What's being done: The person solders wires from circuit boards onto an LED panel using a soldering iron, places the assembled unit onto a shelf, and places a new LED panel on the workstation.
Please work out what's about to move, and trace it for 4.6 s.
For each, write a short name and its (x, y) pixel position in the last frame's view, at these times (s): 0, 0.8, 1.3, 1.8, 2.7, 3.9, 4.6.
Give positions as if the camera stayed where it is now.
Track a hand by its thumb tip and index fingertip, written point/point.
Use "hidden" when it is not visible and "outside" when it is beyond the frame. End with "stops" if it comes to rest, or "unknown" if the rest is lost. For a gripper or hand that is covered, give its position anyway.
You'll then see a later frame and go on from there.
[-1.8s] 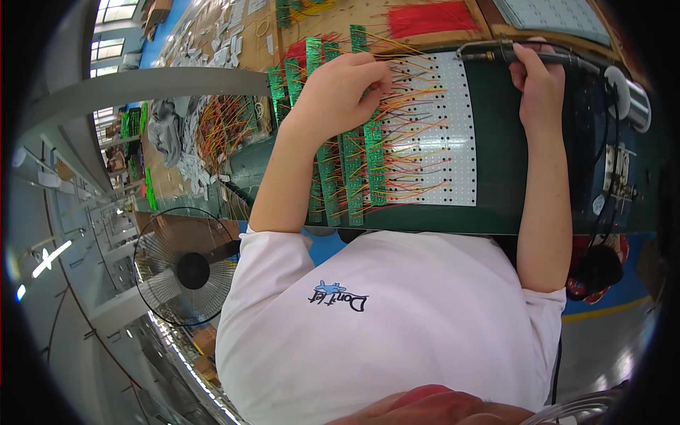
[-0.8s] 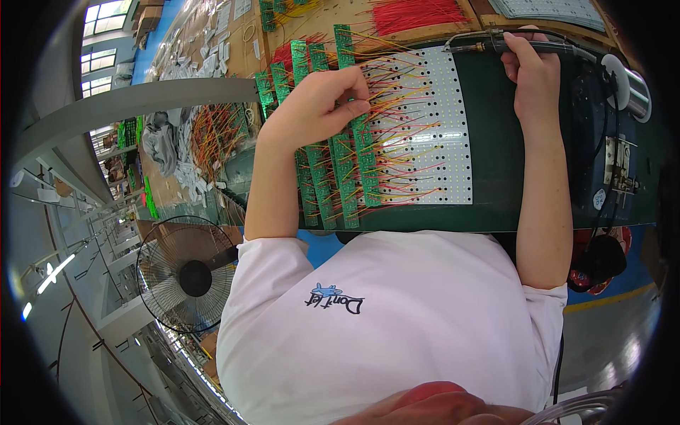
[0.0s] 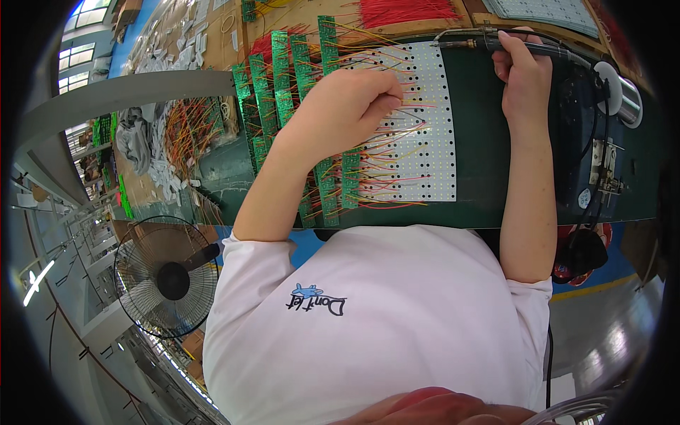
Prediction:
soldering iron: (508, 45) (514, 68) (505, 96) (499, 96) (494, 97) (504, 101) (495, 102)
right hand: (500, 33)/(501, 38) (512, 61)/(519, 64) (497, 92)/(509, 87) (497, 95)/(508, 89) (493, 97)/(504, 89) (506, 99)/(517, 92) (494, 103)/(504, 93)

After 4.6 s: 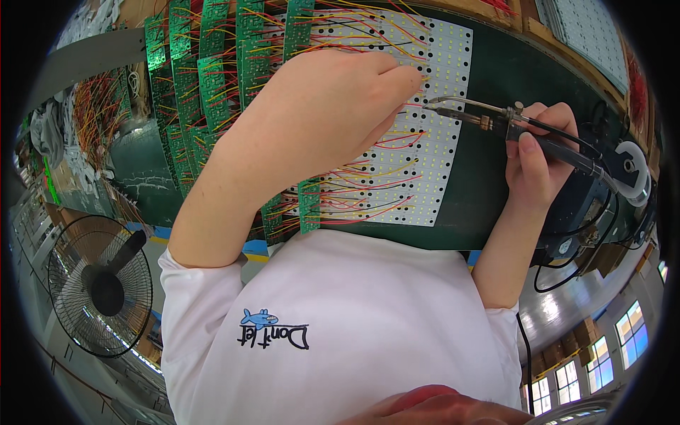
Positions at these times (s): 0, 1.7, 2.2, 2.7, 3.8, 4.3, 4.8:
soldering iron: (521, 135) (545, 121) (545, 117) (547, 115) (545, 280) (544, 293) (543, 302)
right hand: (521, 138)/(534, 127) (550, 118)/(555, 120) (555, 118)/(556, 111) (560, 121)/(561, 109) (516, 342)/(573, 239) (510, 344)/(582, 258) (497, 355)/(582, 268)

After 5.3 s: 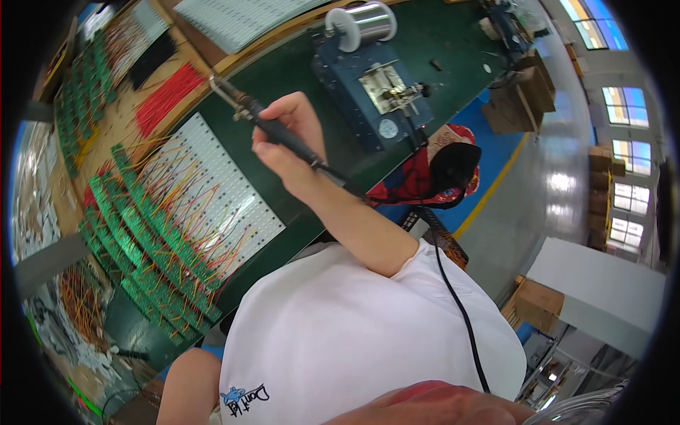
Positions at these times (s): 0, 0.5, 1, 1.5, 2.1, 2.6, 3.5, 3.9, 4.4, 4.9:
soldering iron: (268, 123) (268, 128) (268, 126) (269, 125) (292, 112) (296, 113) (297, 109) (290, 107) (298, 106) (293, 111)
left hand: (163, 330)/(135, 341) (139, 347)/(117, 354) (129, 340)/(111, 347) (124, 329)/(106, 333) (206, 230)/(197, 219) (216, 235)/(205, 236) (225, 269)/(217, 270) (204, 284)/(198, 283) (153, 215)/(148, 226) (174, 238)/(171, 246)
right hand: (258, 146)/(268, 115) (258, 147)/(265, 121) (258, 147)/(268, 117) (260, 147)/(267, 119) (288, 132)/(287, 100) (290, 131)/(287, 100) (296, 129)/(291, 98) (300, 128)/(290, 99) (307, 127)/(298, 97) (300, 131)/(293, 102)

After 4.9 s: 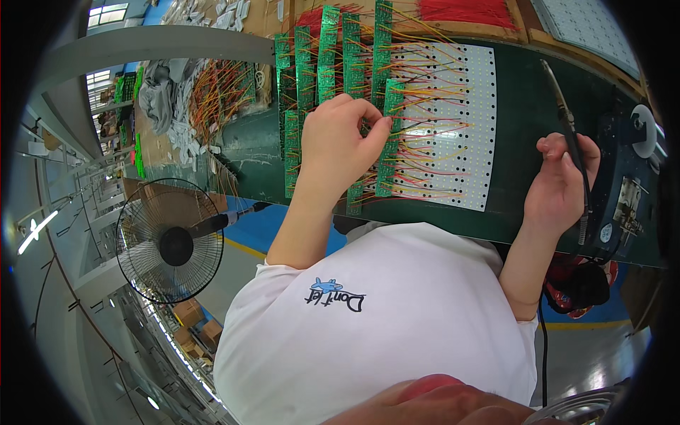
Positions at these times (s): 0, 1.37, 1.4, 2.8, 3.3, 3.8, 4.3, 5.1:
soldering iron: (572, 140) (576, 145) (576, 145) (576, 144) (576, 145) (577, 145) (578, 133) (560, 122)
left hand: (386, 124)/(375, 126) (390, 70)/(391, 68) (391, 68)/(391, 67) (388, 69)/(391, 64) (392, 70)/(391, 64) (402, 86)/(405, 80) (400, 95)/(406, 91) (444, 115)/(451, 111)
right hand: (564, 161)/(576, 133) (566, 156)/(577, 134) (566, 156)/(577, 134) (567, 156)/(577, 133) (567, 153)/(577, 133) (567, 152)/(578, 132) (580, 150)/(578, 128) (573, 131)/(570, 122)

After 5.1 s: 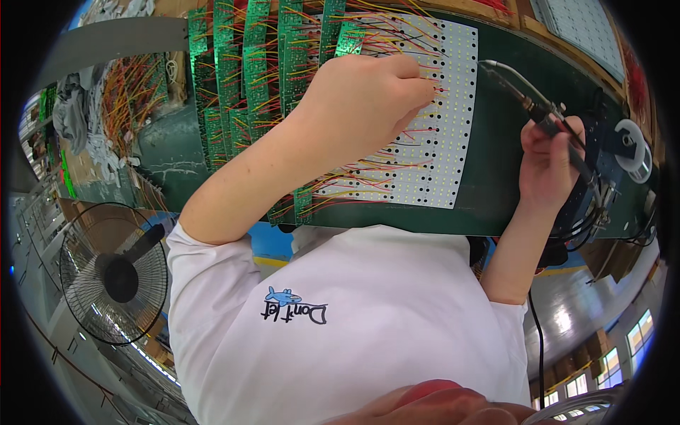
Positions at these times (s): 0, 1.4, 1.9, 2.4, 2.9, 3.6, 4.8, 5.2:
soldering iron: (547, 122) (518, 145) (515, 143) (525, 149) (533, 153) (541, 147) (516, 149) (516, 147)
thin red wire: hidden hidden hidden hidden hidden (422, 116) (430, 104) (429, 103)
left hand: (410, 103)/(419, 99) (412, 98)/(416, 91) (412, 97)/(417, 91) (417, 99)/(416, 92) (422, 125)/(415, 100) (411, 112)/(413, 97) (420, 104)/(413, 93) (421, 103)/(412, 91)
right hand: (563, 137)/(556, 123) (521, 152)/(539, 149) (517, 148)/(536, 147) (531, 154)/(544, 150) (552, 167)/(557, 158) (561, 157)/(563, 161) (522, 159)/(537, 155) (518, 156)/(535, 153)

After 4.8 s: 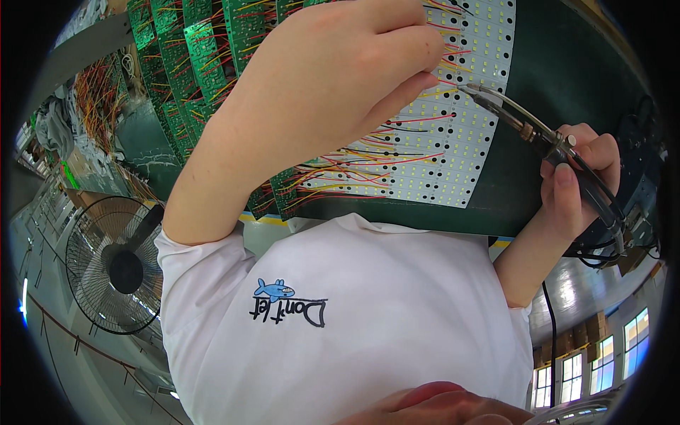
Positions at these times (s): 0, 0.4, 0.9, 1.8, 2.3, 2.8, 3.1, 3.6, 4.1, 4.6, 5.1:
soldering iron: (554, 152) (554, 149) (572, 147) (582, 145) (583, 147) (572, 156) (567, 155) (567, 153) (552, 146) (568, 148) (561, 159)
left hand: (431, 81)/(420, 65) (433, 79)/(419, 62) (399, 70)/(407, 49) (315, 80)/(326, 75) (372, 117)/(403, 118) (412, 91)/(423, 85) (415, 80)/(425, 74) (422, 81)/(433, 74) (413, 80)/(424, 74) (416, 89)/(422, 82) (415, 101)/(420, 98)
right hand: (561, 170)/(577, 165) (556, 165)/(576, 161) (589, 164)/(590, 157) (594, 156)/(591, 154) (594, 157)/(591, 154) (582, 164)/(584, 160) (573, 162)/(579, 161) (573, 165)/(581, 162) (555, 155)/(570, 155) (581, 163)/(587, 157) (568, 175)/(581, 167)

